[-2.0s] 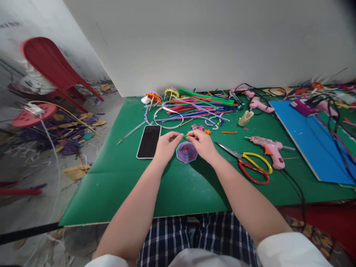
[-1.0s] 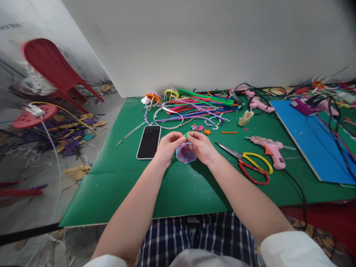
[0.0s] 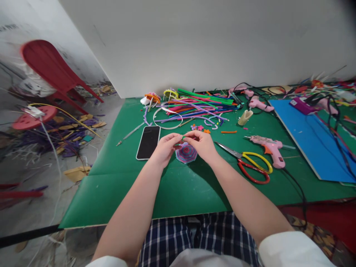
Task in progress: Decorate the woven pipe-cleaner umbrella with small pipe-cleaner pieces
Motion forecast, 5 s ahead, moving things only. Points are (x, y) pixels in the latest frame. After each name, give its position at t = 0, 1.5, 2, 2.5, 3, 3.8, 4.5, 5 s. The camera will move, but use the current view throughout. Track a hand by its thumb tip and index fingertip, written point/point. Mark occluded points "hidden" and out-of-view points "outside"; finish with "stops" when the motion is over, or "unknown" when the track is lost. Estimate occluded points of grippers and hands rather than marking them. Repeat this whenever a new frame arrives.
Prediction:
right hand: (184, 139)/(183, 138) (187, 136)/(186, 138) (187, 137)/(187, 139) (187, 139)/(187, 141) (186, 140)/(188, 143) (187, 137)/(187, 141) (188, 139)/(187, 138) (185, 141)/(182, 137)

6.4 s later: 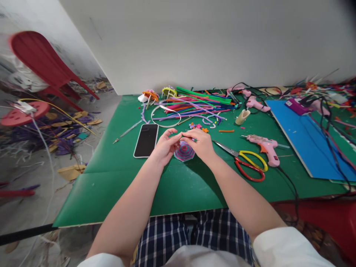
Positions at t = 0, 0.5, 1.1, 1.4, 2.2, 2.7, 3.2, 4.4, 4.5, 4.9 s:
small green pipe-cleaner piece: (182, 136) (184, 146) (183, 147) (184, 148) (184, 147) (182, 148) (183, 148) (182, 135) stops
left hand: (182, 135)/(177, 132) (175, 131)/(171, 127) (177, 133)/(174, 128) (177, 132)/(174, 128) (178, 133)/(176, 129) (172, 132)/(171, 128) (178, 137)/(180, 132) (184, 134)/(183, 137) (184, 134)/(182, 137) (184, 135)/(179, 133)
right hand: (182, 138)/(180, 135) (184, 149)/(182, 147) (185, 150)/(180, 146) (185, 143)/(183, 141) (185, 148)/(184, 149) (183, 150)/(182, 147) (184, 150)/(185, 149) (182, 138)/(180, 134) (182, 139)/(179, 134) (182, 138)/(177, 131)

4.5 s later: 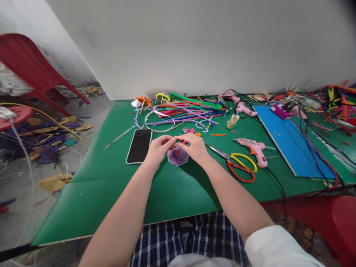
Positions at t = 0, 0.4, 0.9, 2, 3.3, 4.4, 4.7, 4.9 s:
right hand: (175, 144)/(173, 139) (175, 143)/(171, 136) (249, 155)/(256, 143) (244, 152)/(252, 140) (246, 143)/(245, 136) (242, 143)/(242, 141) (252, 140)/(253, 138) (254, 148)/(264, 156)

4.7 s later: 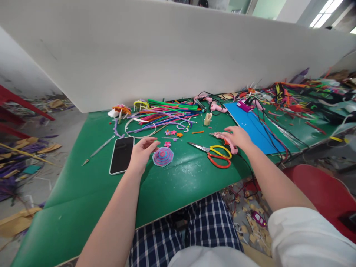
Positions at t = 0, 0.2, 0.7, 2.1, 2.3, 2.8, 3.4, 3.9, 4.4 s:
pink glue gun with orange trigger: (227, 139) (227, 139) (237, 133) (239, 134) (239, 134) (230, 135) (224, 136) stops
right hand: (224, 132)/(225, 131) (226, 139)/(235, 144) (229, 137)/(230, 137) (234, 143)/(237, 147) (233, 143)/(235, 145) (225, 138)/(226, 140) (221, 133)/(225, 136) (156, 143)/(151, 140) (159, 141)/(155, 138)

